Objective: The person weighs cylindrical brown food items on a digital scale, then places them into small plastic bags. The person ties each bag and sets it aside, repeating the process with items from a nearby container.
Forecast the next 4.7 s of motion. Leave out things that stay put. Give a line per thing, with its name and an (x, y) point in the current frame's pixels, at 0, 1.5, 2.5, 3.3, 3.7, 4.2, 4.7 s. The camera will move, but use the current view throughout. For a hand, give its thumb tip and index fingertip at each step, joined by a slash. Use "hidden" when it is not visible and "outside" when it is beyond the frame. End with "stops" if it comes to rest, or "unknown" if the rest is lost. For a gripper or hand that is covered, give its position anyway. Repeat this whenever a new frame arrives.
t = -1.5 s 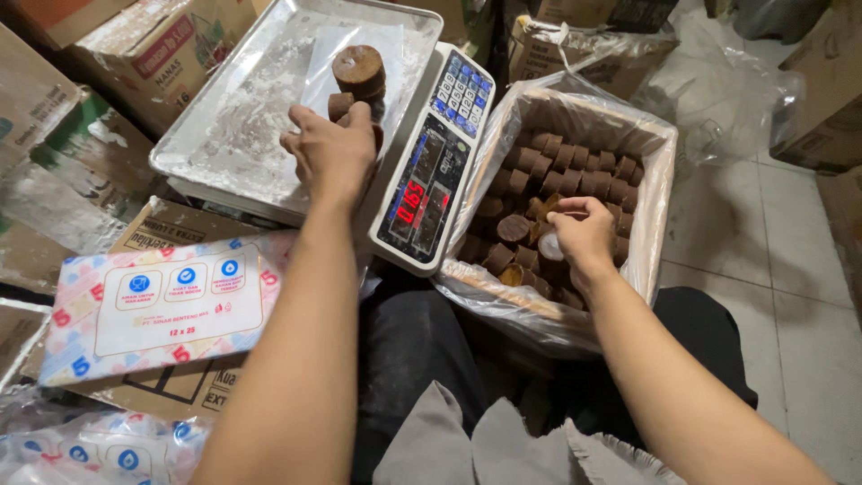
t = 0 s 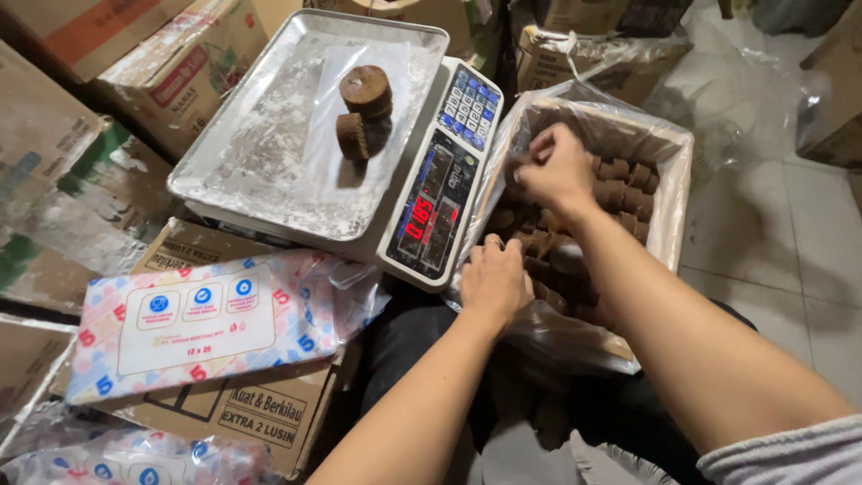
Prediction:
brown sugar disc with ridged base: hidden (345, 172) (360, 167) (534, 245) (526, 241) stops
left hand: (520, 277)/(514, 256) (539, 291)/(532, 275) (375, 170)/(356, 165) (533, 272)/(521, 245) (532, 279)/(519, 255) (539, 293)/(516, 260) (548, 306)/(519, 247)
right hand: (521, 170)/(537, 147) (471, 171)/(474, 163) (563, 265)/(582, 252) (569, 286)/(571, 261) (560, 291)/(577, 244) (584, 300)/(602, 268) (536, 163)/(536, 142)

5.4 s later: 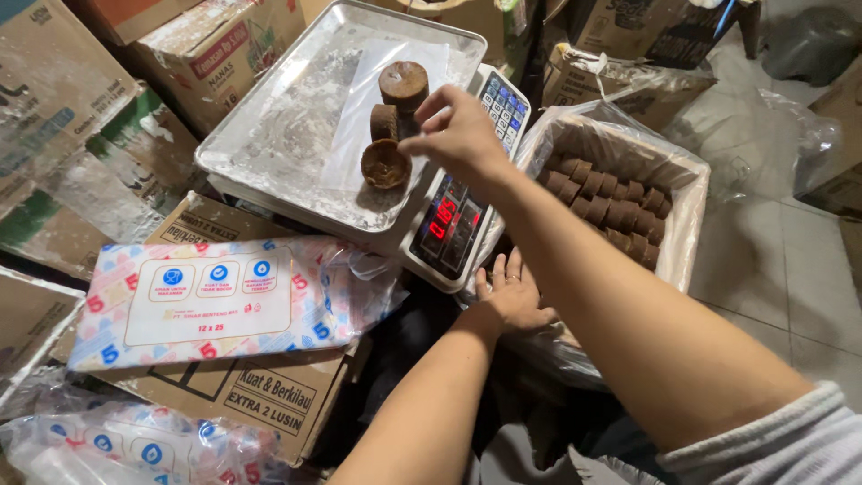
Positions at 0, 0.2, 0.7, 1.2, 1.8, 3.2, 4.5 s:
left hand: (557, 317)/(532, 259) (558, 318)/(532, 258) (565, 315)/(526, 255) (561, 318)/(535, 254) (530, 328)/(535, 272) (560, 325)/(530, 263) (552, 310)/(534, 263)
right hand: (406, 150)/(423, 120) (459, 121)/(470, 109) (509, 146)/(517, 139) (494, 165)/(500, 154) (368, 117)/(372, 116) (584, 268)/(602, 255) (390, 130)/(399, 128)

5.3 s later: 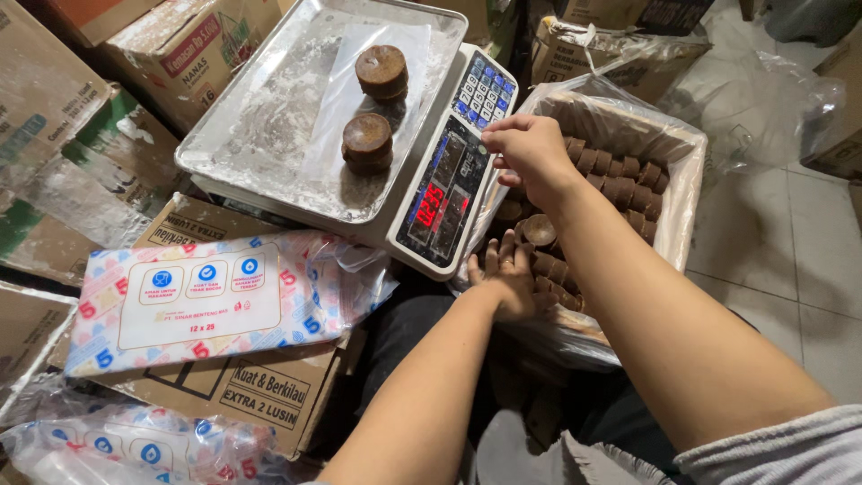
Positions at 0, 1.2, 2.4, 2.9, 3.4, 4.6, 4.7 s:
brown sugar disc: (366, 136) (543, 231) hidden hidden hidden hidden hidden
brown sugar disc: hidden hidden (386, 108) (358, 127) stops
left hand: (554, 298)/(522, 237) (554, 305)/(522, 242) (549, 296)/(526, 242) (553, 292)/(522, 233) (559, 294)/(519, 236) (396, 319)/(392, 304) (369, 309)/(363, 293)
right hand: (485, 138)/(485, 136) (555, 220)/(582, 206) (400, 107)/(422, 79) (412, 110)/(422, 102) (490, 147)/(492, 142) (366, 276)/(406, 277) (369, 276)/(398, 274)

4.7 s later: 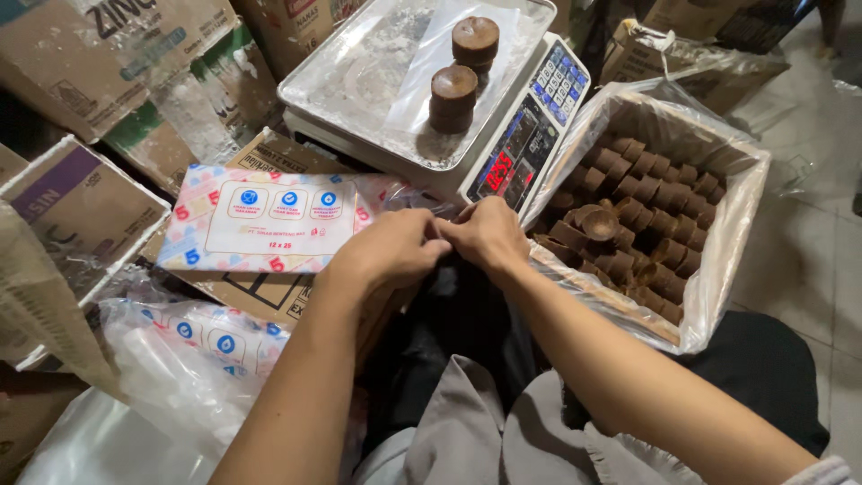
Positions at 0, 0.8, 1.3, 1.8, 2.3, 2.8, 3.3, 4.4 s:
hollow brown sugar disc: (453, 113) (453, 113) (453, 113) (453, 113) (453, 113) (453, 113) (453, 113) (434, 111)
brown sugar disc: (454, 86) (454, 86) (454, 86) (454, 86) (454, 86) (454, 86) (454, 86) (436, 85)
small clear plastic bag: (444, 216) (439, 217) (587, 173) (726, 161) (674, 206) (691, 177) (662, 208) (485, 212)
left hand: (443, 250)/(435, 239) (406, 266)/(398, 231) (485, 193)/(454, 197) (588, 191)/(600, 206) (544, 150)/(533, 167) (724, 180)/(707, 193) (631, 159)/(653, 167) (452, 211)/(474, 189)
right hand: (439, 227)/(462, 233) (478, 213)/(477, 215) (703, 130)/(672, 126) outside/(858, 99) (839, 189)/(823, 201) (700, 194)/(687, 199) (719, 189)/(702, 187) (420, 140)/(423, 58)

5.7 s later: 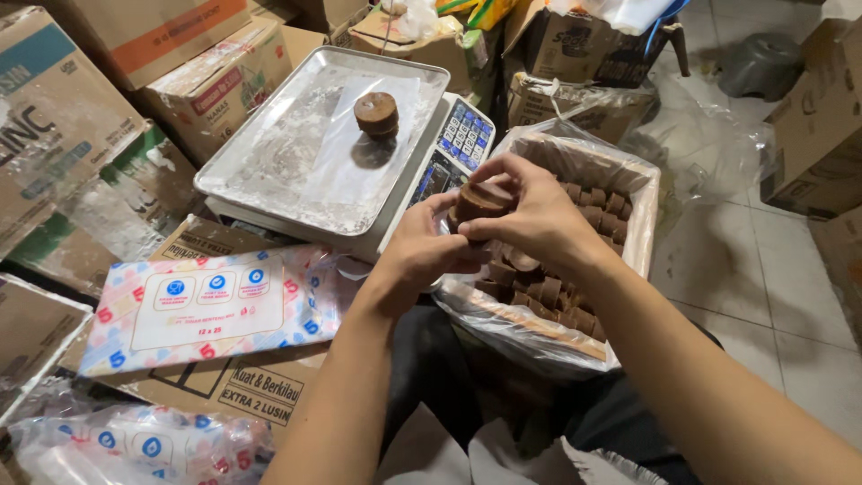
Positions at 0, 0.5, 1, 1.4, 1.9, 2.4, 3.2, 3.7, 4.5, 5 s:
stack of brown sugar discs: (377, 116) (377, 116) (377, 113) (374, 112) (421, 146) (496, 200) hidden hidden hidden hidden
small clear plastic bag: (465, 249) (465, 229) (439, 233) (436, 232) (445, 231) (479, 253) (524, 231) (523, 228) (543, 205) (524, 220)
left hand: (473, 243)/(477, 202) (463, 233)/(466, 184) (429, 233)/(434, 205) (422, 235)/(420, 205) (426, 227)/(440, 203) (490, 222)/(496, 185) (513, 214)/(499, 191) (499, 184)/(509, 177) (543, 224)/(539, 224) (536, 195)/(550, 201)
right hand: (465, 231)/(472, 183) (462, 169)/(462, 147) (372, 141)/(369, 75) (363, 137)/(366, 89) (409, 158)/(408, 121) (495, 213)/(489, 179) (564, 195)/(550, 190) (624, 210)/(616, 123) (552, 203)/(567, 145) (557, 223)/(567, 151)

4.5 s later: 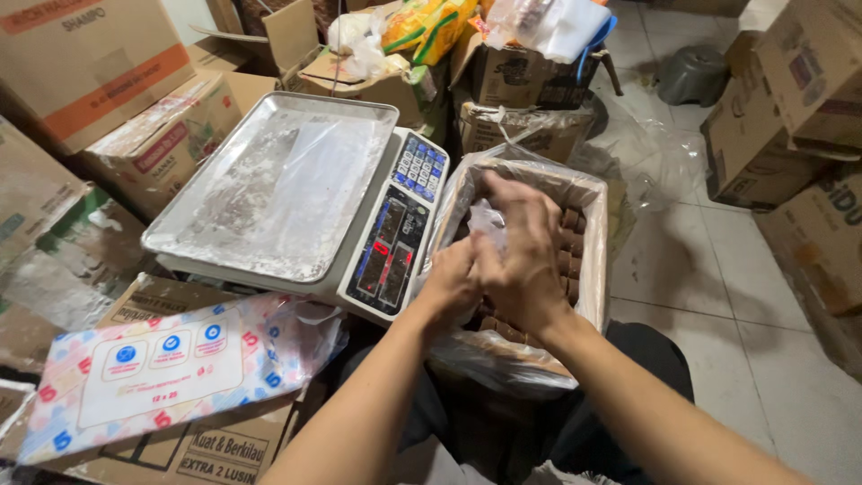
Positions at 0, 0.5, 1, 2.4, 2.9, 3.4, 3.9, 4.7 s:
small clear plastic bag: (485, 236) (470, 252) (450, 264) (505, 288) (521, 277) (496, 291) (526, 278) (511, 253)
left hand: (490, 253)/(489, 252) (480, 225)/(497, 229) (465, 196)/(473, 226) (507, 256)/(501, 226) (520, 246)/(548, 230) (517, 288)/(492, 286) (576, 235)/(573, 235) (510, 229)/(508, 228)
right hand: (488, 236)/(495, 180) (498, 254)/(501, 182) (472, 257)/(469, 234) (498, 251)/(507, 272) (533, 197)/(508, 142) (542, 291)/(556, 284) (590, 229)/(562, 226) (526, 237)/(520, 243)

